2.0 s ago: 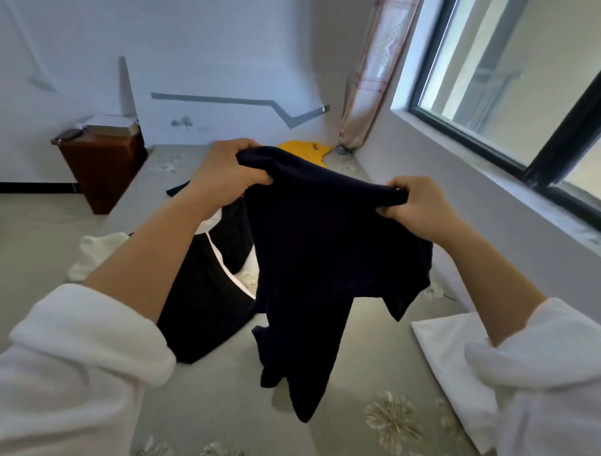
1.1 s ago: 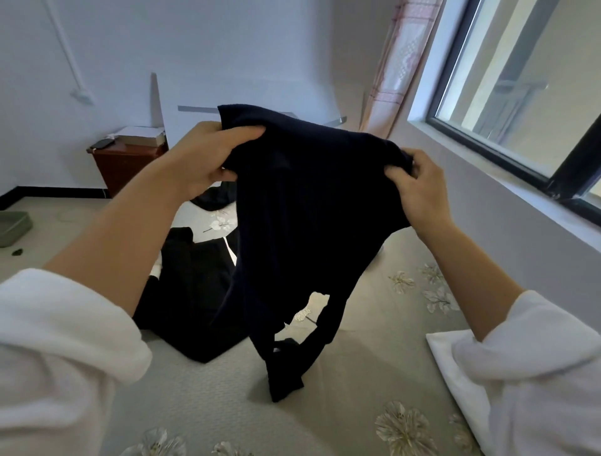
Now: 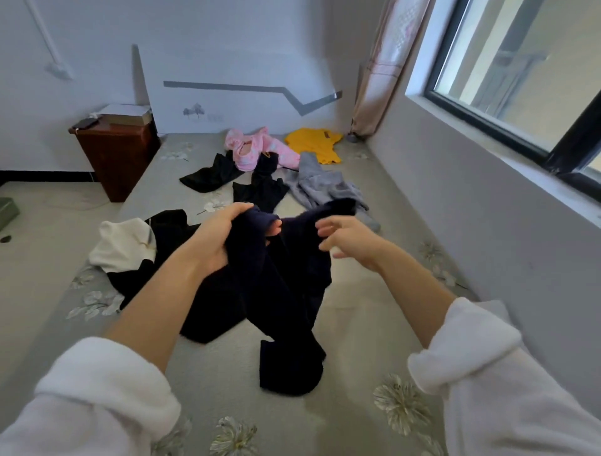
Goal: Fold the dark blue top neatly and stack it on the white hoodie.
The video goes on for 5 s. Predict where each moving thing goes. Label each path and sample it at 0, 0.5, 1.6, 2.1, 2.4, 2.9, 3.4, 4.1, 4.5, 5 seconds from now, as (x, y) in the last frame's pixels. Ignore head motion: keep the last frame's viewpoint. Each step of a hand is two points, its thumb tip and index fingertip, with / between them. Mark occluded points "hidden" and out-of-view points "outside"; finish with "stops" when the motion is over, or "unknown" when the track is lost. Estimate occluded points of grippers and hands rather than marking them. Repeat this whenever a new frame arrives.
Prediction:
dark blue long-sleeved top: (286, 282) (277, 276) (273, 289) (282, 332) (267, 314) (277, 272) (277, 276) (300, 217) (318, 233) (317, 344)
left hand: (251, 207)/(268, 216) (247, 169)/(246, 175) (190, 223)/(197, 222) (267, 280)/(270, 257) (255, 227)/(254, 246) (236, 162)/(242, 167) (143, 186)/(152, 189) (204, 139)/(215, 138) (217, 226)/(232, 204) (253, 417)/(259, 398)
right hand: (321, 247)/(315, 228) (271, 332)/(277, 309) (313, 234)/(300, 235) (277, 249)/(272, 253) (313, 293)/(299, 280) (309, 280)/(304, 285) (361, 273)/(375, 251) (401, 158)/(393, 160) (429, 218)/(438, 195) (404, 386)/(408, 367)

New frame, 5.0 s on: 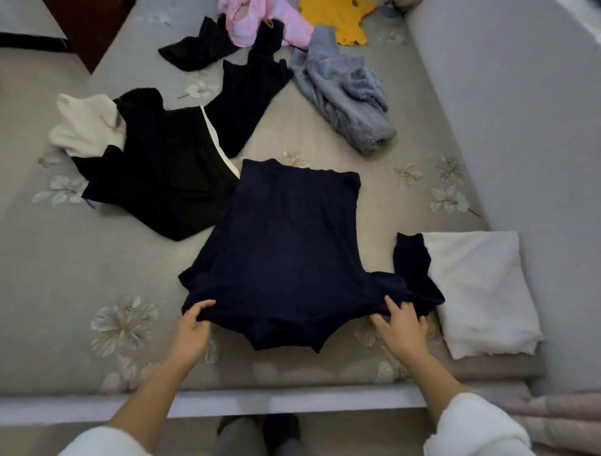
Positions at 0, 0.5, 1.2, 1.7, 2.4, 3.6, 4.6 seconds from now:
dark blue long-sleeved top: (293, 256) (287, 262) (284, 265) (281, 263) (305, 262) (291, 264) (284, 261)
left hand: (205, 319)/(216, 302) (230, 366)/(234, 366) (250, 372)/(247, 387) (359, 323)/(354, 300) (372, 340)/(358, 305) (326, 316)/(332, 311) (259, 179)/(253, 175)
right hand: (374, 310)/(384, 291) (335, 377)/(340, 379) (332, 368)/(333, 375) (428, 302)/(433, 302) (468, 277)/(467, 272) (339, 291)/(336, 267) (315, 228)/(320, 222)

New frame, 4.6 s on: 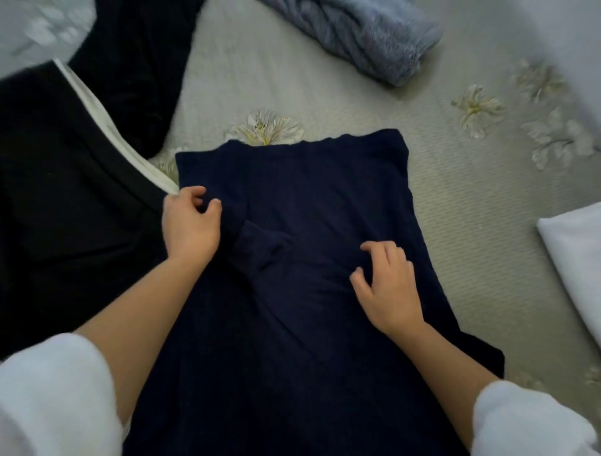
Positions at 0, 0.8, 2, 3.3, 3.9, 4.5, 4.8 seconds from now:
dark blue long-sleeved top: (305, 324) (300, 289) (284, 415) (280, 428) (294, 408) (318, 375) (319, 364)
left hand: (216, 196)/(204, 187) (193, 158)/(168, 137) outside outside outside outside/(294, 440) outside/(315, 424)
right hand: (355, 268)/(360, 250) (375, 151)/(407, 127) (219, 446)/(216, 393) (269, 386)/(258, 390) (311, 336)/(327, 360) (326, 323)/(361, 286) (322, 306)/(326, 286)

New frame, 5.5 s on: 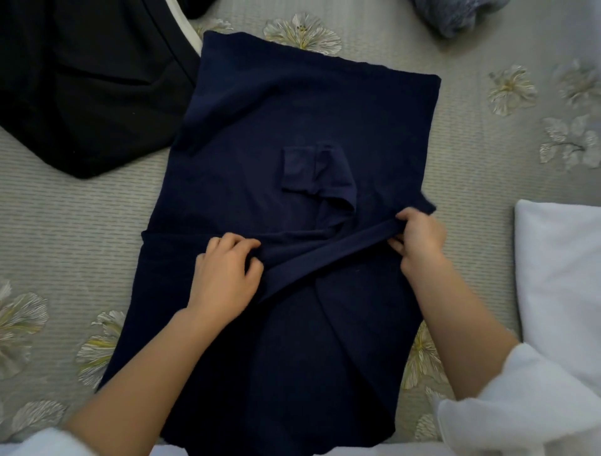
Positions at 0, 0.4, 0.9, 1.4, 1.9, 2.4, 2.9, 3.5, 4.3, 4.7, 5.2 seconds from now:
dark blue long-sleeved top: (286, 240) (298, 236) (295, 227) (301, 223) (295, 228) (291, 236) (280, 267) (273, 271) (291, 292) (299, 238) (308, 227)
left hand: (256, 255)/(258, 240) (301, 157)/(293, 160) (236, 136)/(226, 122) (273, 250)/(284, 255) (298, 229)/(304, 198) (304, 279)/(311, 240) (212, 425)/(228, 364) (201, 400)/(183, 407) (237, 238)/(232, 254) (228, 163)/(214, 139) (215, 106)/(209, 104)
right hand: (395, 215)/(401, 207) (394, 231)/(398, 212) (395, 217)/(398, 203) (433, 200)/(440, 186) (402, 196)/(403, 186) (329, 286)/(334, 248) (308, 447)/(313, 390) (340, 412)/(333, 391) (380, 289)/(378, 309) (401, 187)/(410, 177) (422, 168)/(419, 176)

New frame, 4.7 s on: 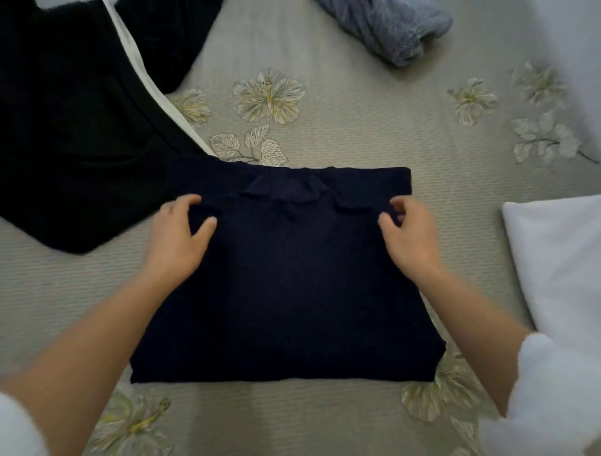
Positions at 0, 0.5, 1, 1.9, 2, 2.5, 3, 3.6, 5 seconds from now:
dark blue long-sleeved top: (291, 277) (296, 267) (292, 262) (286, 266) (286, 265) (285, 278) (284, 269) (225, 283) (227, 343)
left hand: (212, 217)/(197, 197) (193, 169)/(187, 167) (282, 256)/(269, 222) (307, 355)/(295, 302) (330, 390)/(334, 323) (373, 388)/(379, 342) (392, 388)/(406, 343) (199, 351)/(192, 345) (134, 333)/(97, 330)
right hand: (381, 211)/(389, 200) (397, 191)/(397, 198) (350, 246)/(363, 218) (399, 325)/(413, 320) (400, 333)/(405, 323) (420, 331)/(415, 335) (391, 247)/(399, 240) (255, 173)/(266, 166) (298, 277)/(311, 260)

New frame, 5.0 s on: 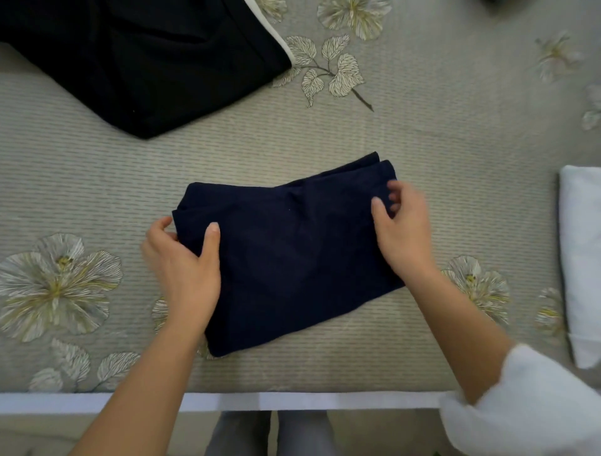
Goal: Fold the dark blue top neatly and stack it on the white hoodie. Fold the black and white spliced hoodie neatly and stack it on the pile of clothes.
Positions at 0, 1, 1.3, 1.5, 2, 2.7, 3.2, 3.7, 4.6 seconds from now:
dark blue long-sleeved top: (296, 249) (297, 240) (300, 248) (300, 250) (364, 278) outside outside outside hidden
left hand: (213, 222)/(171, 215) (271, 245)/(254, 213) (252, 251)/(230, 214) (216, 266)/(160, 246) (257, 244)/(260, 228) outside outside outside (91, 161)/(76, 114)
right hand: (376, 197)/(387, 184) (298, 250)/(294, 214) (372, 211)/(393, 180) (376, 214)/(395, 202) (475, 280)/(492, 253) outside outside outside (194, 165)/(213, 139)

